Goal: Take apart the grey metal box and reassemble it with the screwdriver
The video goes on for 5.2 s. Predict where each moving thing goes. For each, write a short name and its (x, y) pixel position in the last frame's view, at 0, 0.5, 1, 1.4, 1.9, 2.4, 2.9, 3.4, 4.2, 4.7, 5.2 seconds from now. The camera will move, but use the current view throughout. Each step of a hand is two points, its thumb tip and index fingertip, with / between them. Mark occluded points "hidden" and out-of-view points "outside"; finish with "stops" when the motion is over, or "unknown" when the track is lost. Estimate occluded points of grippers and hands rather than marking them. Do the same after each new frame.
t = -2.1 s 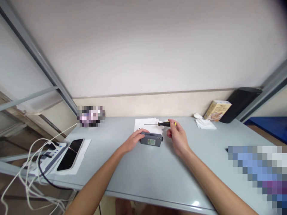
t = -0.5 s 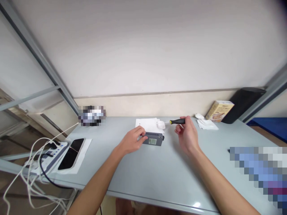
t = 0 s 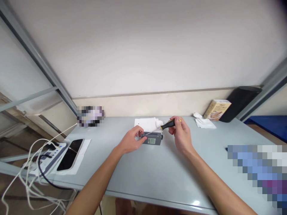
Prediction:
black and yellow screwdriver: (165, 126) (164, 126) (164, 126) (163, 126) (163, 126) (161, 127) (143, 121) (150, 120) (152, 125) stops
left hand: (145, 137)/(142, 136) (145, 137)/(143, 137) (145, 138)/(143, 136) (145, 137)/(143, 136) (145, 137)/(144, 136) (145, 137)/(144, 137) (145, 137)/(141, 137) (146, 137)/(142, 138) (134, 127)/(137, 129) (136, 130)/(137, 128) (138, 129)/(138, 132)
right hand: (176, 117)/(171, 121) (176, 117)/(171, 120) (175, 118)/(170, 120) (173, 118)/(168, 121) (173, 118)/(168, 121) (170, 119)/(168, 123) (137, 111)/(137, 115) (148, 113)/(148, 114) (160, 118)/(155, 122) (161, 118)/(155, 121) (163, 116)/(157, 120)

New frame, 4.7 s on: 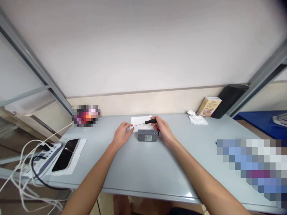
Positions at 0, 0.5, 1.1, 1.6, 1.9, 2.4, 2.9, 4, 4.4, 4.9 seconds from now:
black and yellow screwdriver: (148, 122) (149, 122) (149, 122) (149, 122) (149, 122) (151, 122) (152, 122) (180, 122) (174, 123) (173, 123)
left hand: (133, 128)/(133, 127) (134, 127)/(135, 130) (135, 129)/(136, 131) (135, 128)/(136, 131) (134, 129)/(136, 131) (136, 130)/(136, 132) (136, 130)/(138, 133) (143, 136)/(153, 133) (144, 136)/(153, 134) (146, 136)/(153, 133)
right hand: (156, 116)/(151, 119) (158, 114)/(152, 118) (158, 113)/(152, 119) (158, 113)/(152, 119) (158, 113)/(152, 119) (158, 113)/(153, 119) (158, 113)/(154, 118) (199, 110)/(185, 117) (184, 112)/(176, 119) (183, 112)/(176, 119)

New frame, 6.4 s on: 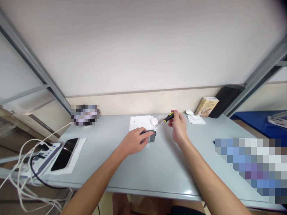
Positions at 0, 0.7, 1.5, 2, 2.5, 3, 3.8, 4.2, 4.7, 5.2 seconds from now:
grey metal box: (147, 136) (147, 136) (143, 138) (142, 142) (142, 141) (144, 134) stops
black and yellow screwdriver: (167, 118) (165, 120) (167, 119) (167, 120) (168, 119) (167, 120) (153, 120) (148, 124) stops
left hand: (146, 137)/(152, 134) (144, 137)/(153, 133) (141, 133)/(148, 130) (140, 133)/(146, 135) (140, 151)/(145, 137) (141, 131)/(141, 136) (127, 124)/(130, 124) (129, 127)/(131, 125) (130, 128)/(131, 125) (132, 127)/(133, 128)
right hand: (174, 109)/(171, 113) (171, 111)/(169, 115) (173, 111)/(171, 115) (174, 111)/(172, 114) (175, 110)/(173, 114) (173, 111)/(171, 115) (159, 115)/(160, 118) (153, 118)/(153, 121) stops

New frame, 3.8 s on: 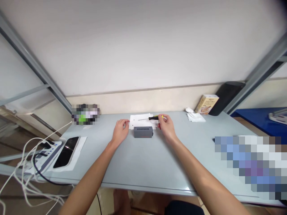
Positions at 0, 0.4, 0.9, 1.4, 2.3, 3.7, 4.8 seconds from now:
black and yellow screwdriver: (152, 118) (147, 122) (146, 121) (147, 121) stops
left hand: (127, 123)/(130, 123) (129, 125)/(131, 124) (130, 126)/(131, 124) (131, 125)/(132, 127) (132, 127)/(133, 128) (132, 129)/(133, 130) (132, 129)/(131, 132)
right hand: (158, 114)/(159, 117) (153, 117)/(153, 119) (152, 117)/(152, 119) (153, 117)/(153, 119) stops

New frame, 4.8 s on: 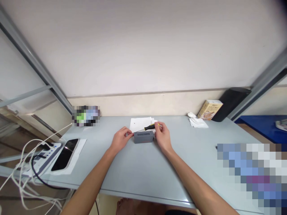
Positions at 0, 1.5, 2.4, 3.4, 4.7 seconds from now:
black and yellow screwdriver: (148, 128) (148, 126) (169, 121) (169, 121) (166, 122)
left hand: (132, 133)/(131, 136) (132, 131)/(132, 135) (142, 131)/(146, 129) (144, 134)/(150, 133) (147, 137)/(152, 134)
right hand: (156, 122)/(154, 124) (155, 122)/(153, 122) (180, 112)/(176, 114) (179, 113)/(176, 115) (173, 112)/(170, 119)

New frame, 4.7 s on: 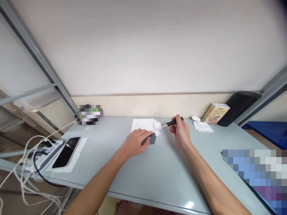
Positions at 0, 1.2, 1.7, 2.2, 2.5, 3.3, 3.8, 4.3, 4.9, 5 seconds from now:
black and yellow screwdriver: (170, 124) (150, 126) (149, 127) (149, 127) (152, 126) (162, 125) (157, 128) stops
left hand: (148, 138)/(154, 136) (133, 128)/(135, 126) (133, 127)/(134, 128) (132, 127)/(135, 129) (134, 126)/(137, 124) (137, 134)/(140, 132) stops
right hand: (177, 114)/(173, 121) (152, 126)/(152, 124) (153, 127)/(152, 125) (154, 125)/(153, 125) (159, 122)/(156, 123) (170, 117)/(167, 122) (162, 121)/(161, 125) (161, 121)/(160, 125) stops

